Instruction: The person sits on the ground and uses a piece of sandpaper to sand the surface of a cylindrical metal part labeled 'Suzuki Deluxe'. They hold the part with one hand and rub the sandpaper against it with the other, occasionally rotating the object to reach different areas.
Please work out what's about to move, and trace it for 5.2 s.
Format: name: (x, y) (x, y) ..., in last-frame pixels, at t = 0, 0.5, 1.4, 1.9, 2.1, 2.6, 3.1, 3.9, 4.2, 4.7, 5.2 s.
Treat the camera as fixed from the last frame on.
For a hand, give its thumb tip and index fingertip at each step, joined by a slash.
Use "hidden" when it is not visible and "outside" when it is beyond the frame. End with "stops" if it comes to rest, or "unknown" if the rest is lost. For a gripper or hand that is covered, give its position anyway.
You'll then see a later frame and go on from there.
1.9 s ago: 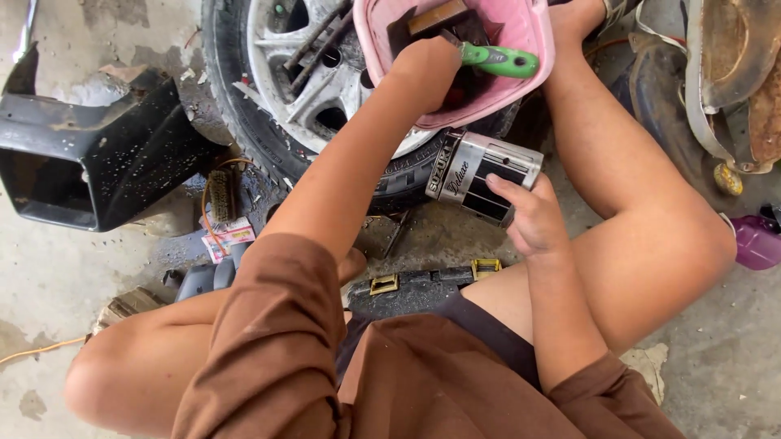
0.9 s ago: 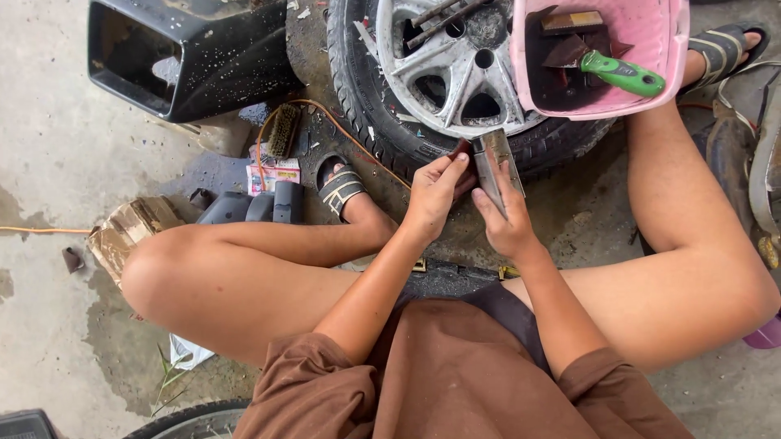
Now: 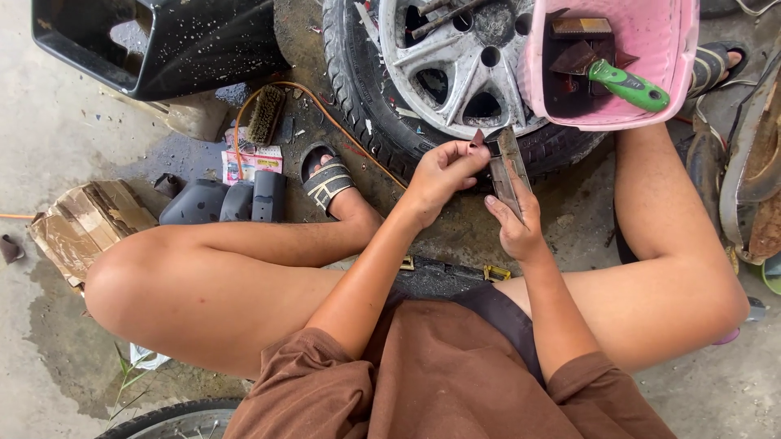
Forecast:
chrome and black Suzuki Deluxe metal cover: (509, 172) (507, 174) (511, 173) (515, 168) (509, 170) (509, 166) (512, 174) (493, 178) (519, 165) (500, 176) (533, 183)
left hand: (488, 157)/(482, 153) (491, 173)/(489, 146) (450, 148)/(486, 130) (455, 159)/(476, 133) (458, 157)/(474, 132) (451, 151)/(488, 133) (462, 150)/(489, 131) (456, 152)/(476, 130) (476, 170)/(485, 143) (477, 155)/(492, 141) (474, 144)/(476, 131)
right hand: (489, 198)/(497, 159) (490, 194)/(494, 164) (479, 206)/(487, 159) (473, 202)/(483, 152) (478, 196)/(492, 146) (476, 212)/(481, 165) (505, 211)/(515, 169) (483, 218)/(491, 179) (482, 202)/(490, 160) (486, 218)/(491, 168) (570, 208)/(553, 155)

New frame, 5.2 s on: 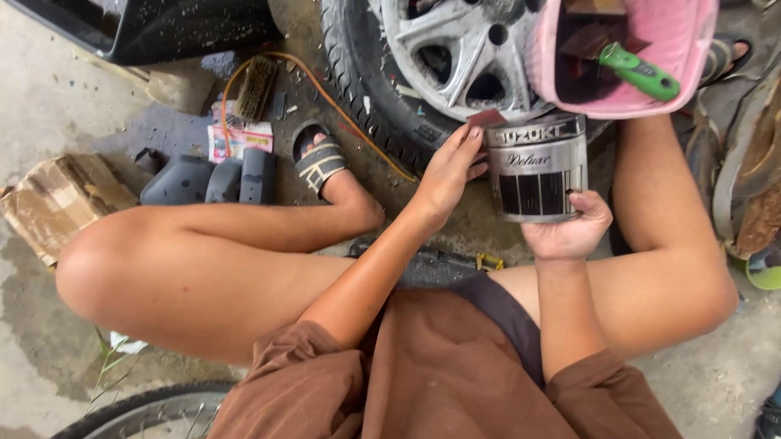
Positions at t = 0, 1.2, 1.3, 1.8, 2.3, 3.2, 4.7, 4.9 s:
chrome and black Suzuki Deluxe metal cover: (537, 168) (543, 167) (544, 167) (542, 168) (543, 168) (541, 168) (528, 155) (525, 158)
left hand: (480, 125)/(481, 111) (478, 135)/(489, 108) (480, 136)/(489, 109) (482, 138)/(489, 106) (486, 140)/(490, 101) (489, 144)/(490, 99) (484, 160)/(491, 134) (487, 156)/(494, 133)
right hand: (574, 196)/(559, 140) (584, 191)/(565, 144) (584, 191)/(567, 143) (583, 191)/(565, 143) (584, 193)/(564, 145) (577, 200)/(559, 147) (495, 177)/(507, 133) (496, 185)/(511, 138)

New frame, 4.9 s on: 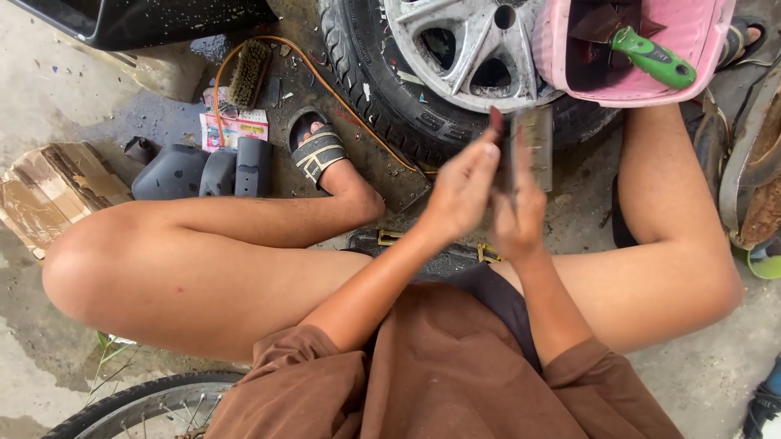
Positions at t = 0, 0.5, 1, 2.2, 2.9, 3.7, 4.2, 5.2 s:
chrome and black Suzuki Deluxe metal cover: (530, 151) (517, 150) (519, 151) (523, 154) (525, 151) (540, 160) (536, 161) (580, 40)
reddish-brown piece of sandpaper: (495, 123) (489, 113) (497, 111) (487, 96) (506, 128) (446, 72) (447, 74) (429, 58)
left hand: (490, 150)/(498, 125) (484, 143)/(493, 120) (486, 135)/(495, 112) (483, 127)/(495, 106) (499, 154)/(510, 131) (428, 90)/(439, 66) (439, 97)/(444, 76) (422, 86)/(422, 54)
right hand: (499, 179)/(516, 131) (485, 191)/(482, 165) (493, 187)/(488, 160) (509, 183)/(522, 148) (508, 179)/(500, 166) (581, 187)/(563, 140) (581, 188)/(559, 141) (566, 6)/outside

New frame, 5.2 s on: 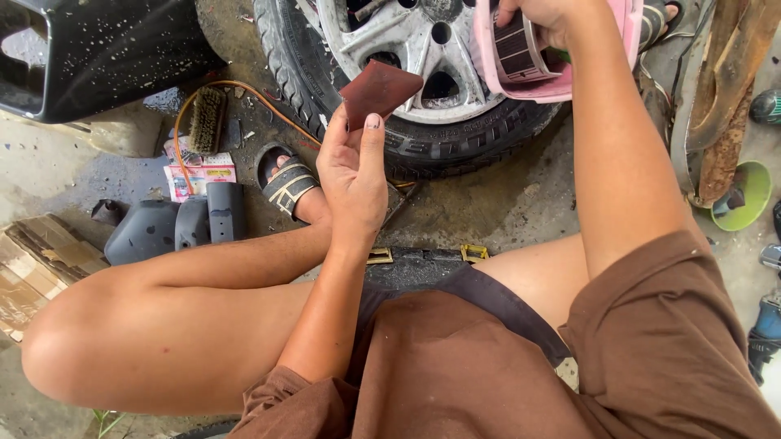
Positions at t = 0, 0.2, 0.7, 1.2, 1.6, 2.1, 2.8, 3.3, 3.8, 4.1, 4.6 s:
chrome and black Suzuki Deluxe metal cover: (519, 49) (523, 50) (535, 40) (543, 144) (533, 172) (526, 165) (506, 193) (512, 162) (622, 157) (661, 150) (657, 151)
reddish-brown piece of sandpaper: (378, 93) (383, 89) (386, 89) (411, 100) (435, 108) (451, 110) (442, 107) (432, 128) hidden hidden hidden
left hand: (377, 119)/(372, 90) (379, 116)/(378, 89) (383, 118)/(379, 89) (418, 132)/(413, 101) (451, 152)/(428, 108) (479, 166)/(431, 111) (471, 154)/(427, 108) (431, 128)/(423, 123) (553, 59)/(550, 56) (519, 61)/(521, 61) (501, 72)/(501, 71)
right hand: (500, 21)/(502, 9) (505, 22)/(510, 13) (540, 16)/(540, 7) (637, 124)/(597, 88) (612, 157)/(578, 123) (584, 164)/(564, 143) (550, 204)/(527, 160) (570, 165)/(541, 135) (648, 168)/(634, 143) (652, 164)/(658, 169) (641, 166)/(630, 146)

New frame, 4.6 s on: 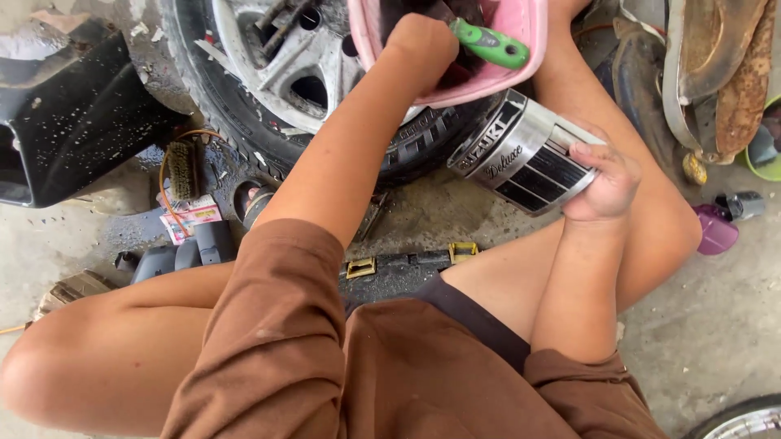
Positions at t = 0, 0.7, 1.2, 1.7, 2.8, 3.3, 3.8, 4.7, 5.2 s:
chrome and black Suzuki Deluxe metal cover: (525, 152) (326, 187) (240, 249) stops
reddish-brown piece of sandpaper: hidden (374, 31) (348, 117) (396, 170) (399, 174) (390, 191) (407, 175) (434, 176) (444, 167)
left hand: (430, 68)/(434, 65) (352, 39)/(341, 55) (331, 119)/(337, 119) (376, 165)/(385, 163) (385, 179)/(393, 165) (377, 188)/(371, 195) (391, 166)/(393, 177) (422, 190)/(427, 190) (435, 194)/(440, 189)
right hand: (580, 147)/(570, 125) (396, 148)/(391, 137) (400, 150)/(421, 138) (415, 171)/(419, 149) (411, 180)/(407, 167) (397, 196)/(399, 193) (434, 158)/(439, 164) (431, 146)/(434, 151) (444, 143)/(449, 134)

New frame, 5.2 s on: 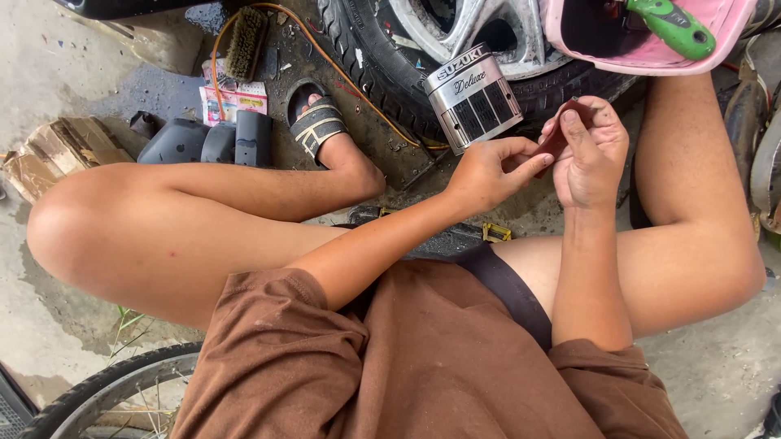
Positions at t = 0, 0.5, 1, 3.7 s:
chrome and black Suzuki Deluxe metal cover: (472, 99) (472, 99) (510, 107) (465, 55)
reddish-brown piece of sandpaper: (559, 134) (582, 130) (561, 132) (495, 136)
left hand: (543, 158)/(545, 155) (508, 148)/(500, 64) (427, 124)/(496, 80) (458, 145)/(485, 74)
right hand: (567, 109)/(577, 102) (597, 95)/(603, 89) (567, 99)/(569, 97) (493, 106)/(494, 101)

